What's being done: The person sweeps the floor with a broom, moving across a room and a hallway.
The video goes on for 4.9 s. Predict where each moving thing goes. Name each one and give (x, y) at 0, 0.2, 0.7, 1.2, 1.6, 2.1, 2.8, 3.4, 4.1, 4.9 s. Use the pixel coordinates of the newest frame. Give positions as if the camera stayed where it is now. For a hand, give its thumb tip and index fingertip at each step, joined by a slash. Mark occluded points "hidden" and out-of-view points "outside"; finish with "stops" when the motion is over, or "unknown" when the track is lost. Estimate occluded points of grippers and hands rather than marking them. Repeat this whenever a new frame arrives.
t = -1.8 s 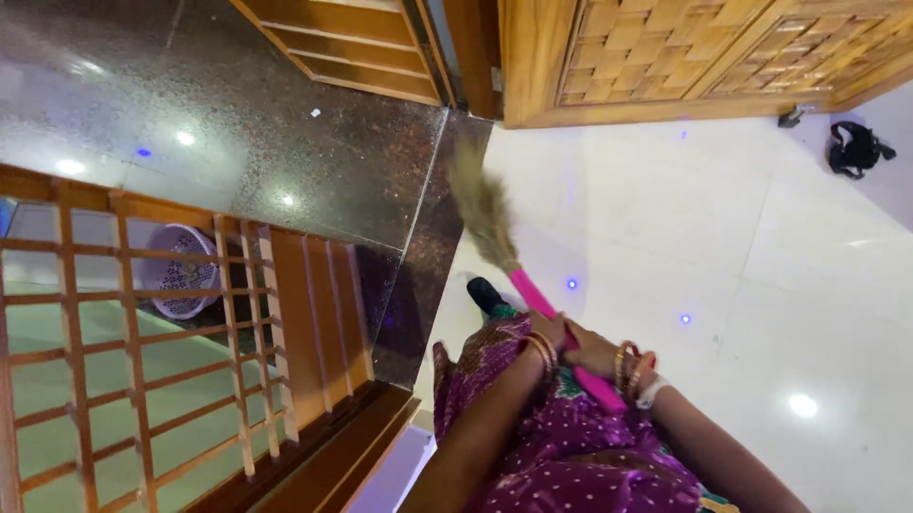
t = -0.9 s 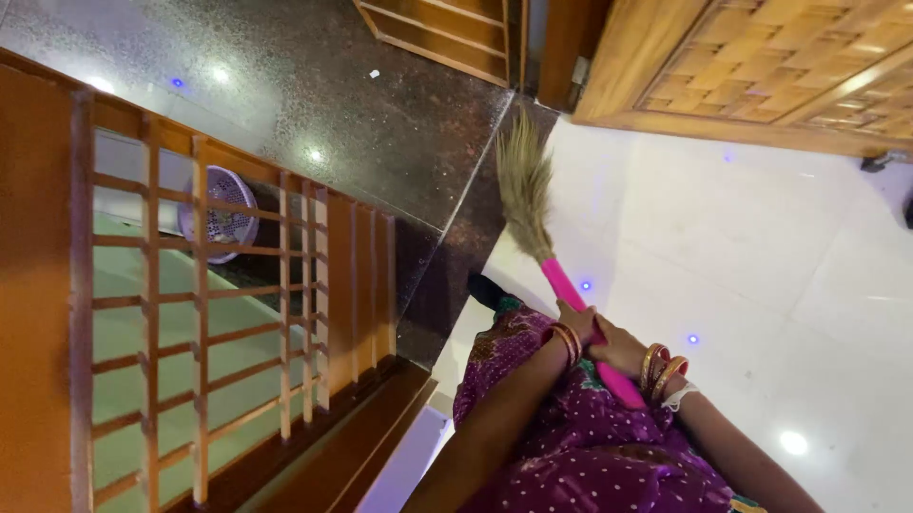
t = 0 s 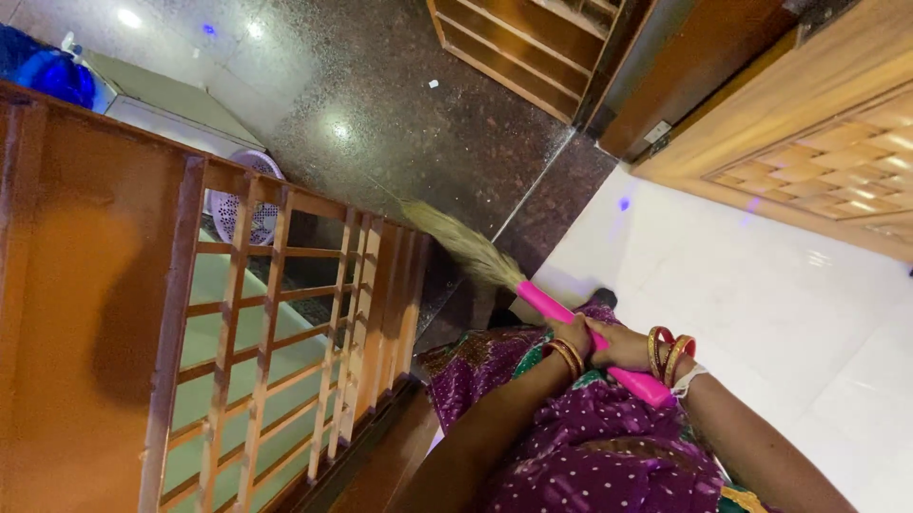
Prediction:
grass broom with pink handle: (522, 286) (534, 261) (510, 149) (525, 184) (516, 99) (420, 141) (433, 86) (414, 172) (399, 114) (483, 135)
left hand: (580, 315)/(542, 319) (595, 289)/(556, 293) (569, 186)/(541, 191) (583, 189)/(551, 212) (574, 123)/(548, 137) (492, 137)/(471, 170) (499, 99)/(474, 127) (463, 157)/(460, 176) (458, 142)/(436, 159) (528, 199)/(503, 195)
right hand: (592, 363)/(581, 311) (607, 333)/(596, 284) (599, 224)/(583, 176) (609, 219)/(586, 183) (587, 156)/(582, 110) (511, 140)/(482, 113) (506, 113)/(491, 76) (487, 152)/(455, 143) (468, 164)/(459, 126) (516, 235)/(530, 185)

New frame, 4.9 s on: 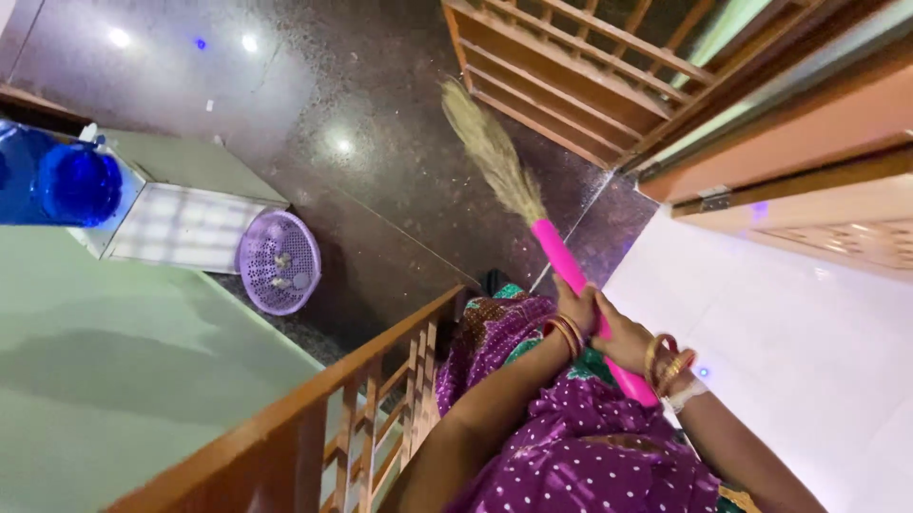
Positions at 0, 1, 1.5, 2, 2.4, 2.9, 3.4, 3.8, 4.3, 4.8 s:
grass broom with pink handle: (541, 224) (491, 292) (445, 298) (380, 295) (361, 252) (418, 282) (474, 238) (496, 269) (561, 286) (579, 351)
left hand: (590, 287)/(558, 275) (552, 329)/(516, 323) (507, 322)/(479, 326) (440, 318)/(421, 324) (417, 290)/(400, 287) (484, 298)/(461, 309) (530, 270)/(509, 272) (546, 313)/(526, 304) (576, 351)/(554, 329) (591, 394)/(570, 375)
right hand: (591, 342)/(600, 285) (574, 392)/(561, 333) (511, 381)/(502, 327) (421, 367)/(423, 316) (402, 345)/(409, 294) (502, 347)/(487, 300) (543, 322)/(537, 269) (567, 377)/(563, 322) (574, 424)/(596, 370) (591, 471)/(601, 427)

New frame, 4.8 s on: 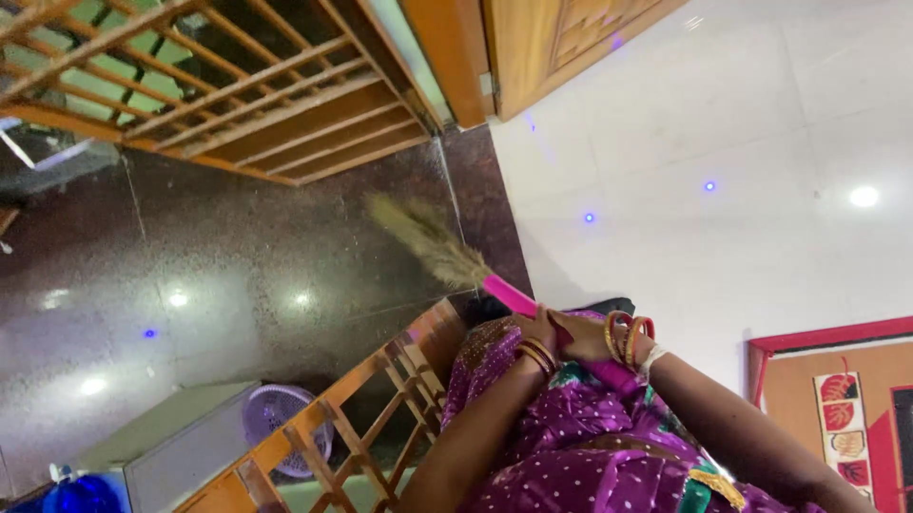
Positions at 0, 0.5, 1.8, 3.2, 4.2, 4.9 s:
grass broom with pink handle: (489, 281) (617, 224) (843, 154) outside outside outside
left hand: (538, 299)/(520, 301) (653, 279)/(608, 270) (809, 236)/(766, 204) outside outside outside
right hand: (556, 354)/(540, 317) (669, 321)/(671, 278) (841, 236)/(850, 229) outside outside outside

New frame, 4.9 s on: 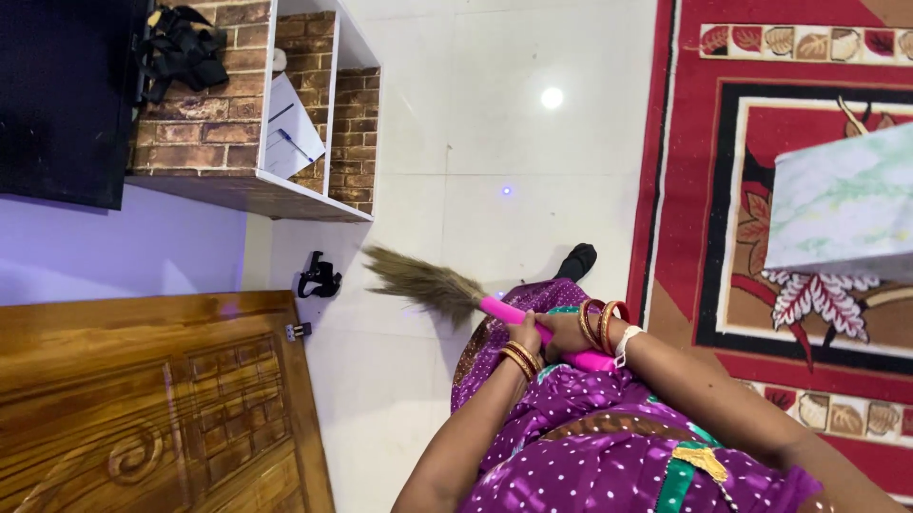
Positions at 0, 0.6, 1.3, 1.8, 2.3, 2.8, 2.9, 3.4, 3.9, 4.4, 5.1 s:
grass broom with pink handle: (485, 302) (517, 144) (473, 157) (454, 105) (511, 203) (447, 222) (436, 201) (488, 126) (482, 133) (480, 39) (570, 22)
left hand: (529, 311)/(524, 313) (562, 188)/(534, 197) (514, 182)/(502, 188) (486, 166)/(460, 162) (494, 286)/(483, 252) (455, 282)/(441, 259) (453, 257)/(435, 233) (482, 210)/(470, 182) (479, 191)/(468, 179) (491, 113)/(470, 100) (576, 79)/(564, 83)
right hand: (552, 359)/(536, 317) (572, 218)/(570, 173) (514, 207)/(516, 174) (466, 195)/(489, 155) (444, 311)/(501, 288) (408, 303)/(449, 277) (403, 282)/(442, 252) (428, 225)/(477, 204) (434, 193)/(480, 183) (457, 127)/(492, 102) (555, 70)/(586, 58)

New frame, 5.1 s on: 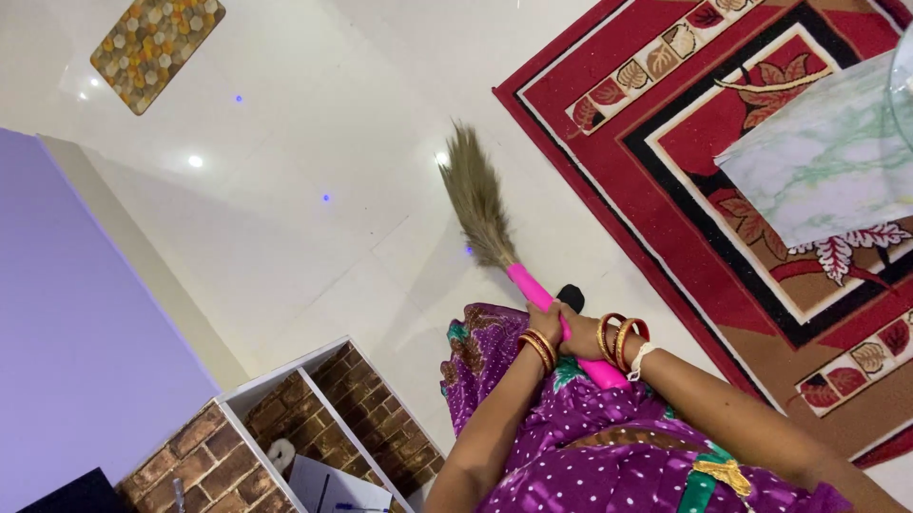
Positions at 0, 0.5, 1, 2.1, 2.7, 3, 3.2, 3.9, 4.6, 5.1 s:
grass broom with pink handle: (515, 268) (487, 205) (539, 146) outside outside outside outside outside outside outside
left hand: (557, 299)/(543, 299) (543, 246)/(507, 249) (574, 193)/(552, 192) (625, 32)/(588, 34) (566, 10)/(530, 29) outside outside outside outside outside
right hand: (563, 352)/(564, 300) (557, 290)/(552, 238) (568, 223)/(586, 183) (616, 36)/(628, 1) outside outside outside outside outside outside

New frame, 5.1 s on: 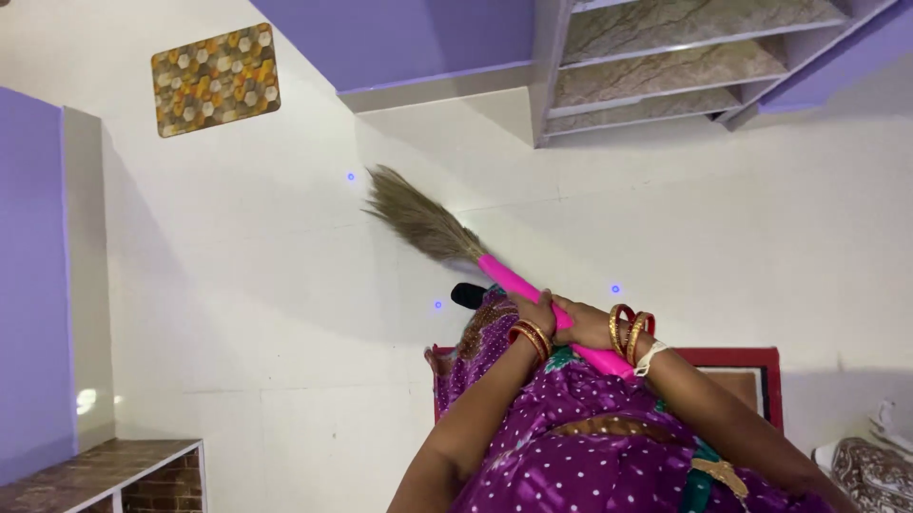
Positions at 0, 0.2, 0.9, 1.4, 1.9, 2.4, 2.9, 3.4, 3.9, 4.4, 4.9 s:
grass broom with pink handle: (485, 261) (490, 215) (378, 218) (359, 289) (390, 224) (340, 255) (330, 301) (237, 302) (273, 366) (199, 321) (134, 329)
left hand: (547, 292)/(507, 292) (552, 256)/(515, 255) (437, 219)/(417, 238) (410, 244)/(413, 278) (429, 176)/(433, 214) (384, 209)/(393, 242) (360, 251)/(377, 281) (286, 260)/(296, 287) (298, 316)/(320, 329) (235, 272)/(255, 300) (191, 283)/(204, 311)
right hand: (549, 344)/(549, 290) (556, 305)/(559, 255) (445, 252)/(436, 215) (421, 231)/(392, 234) (444, 164)/(418, 172) (396, 185)/(365, 193) (344, 242)/(336, 249) (287, 269)/(262, 259) (274, 310)/(272, 317) (210, 274)/(206, 277) (146, 296)/(140, 288)

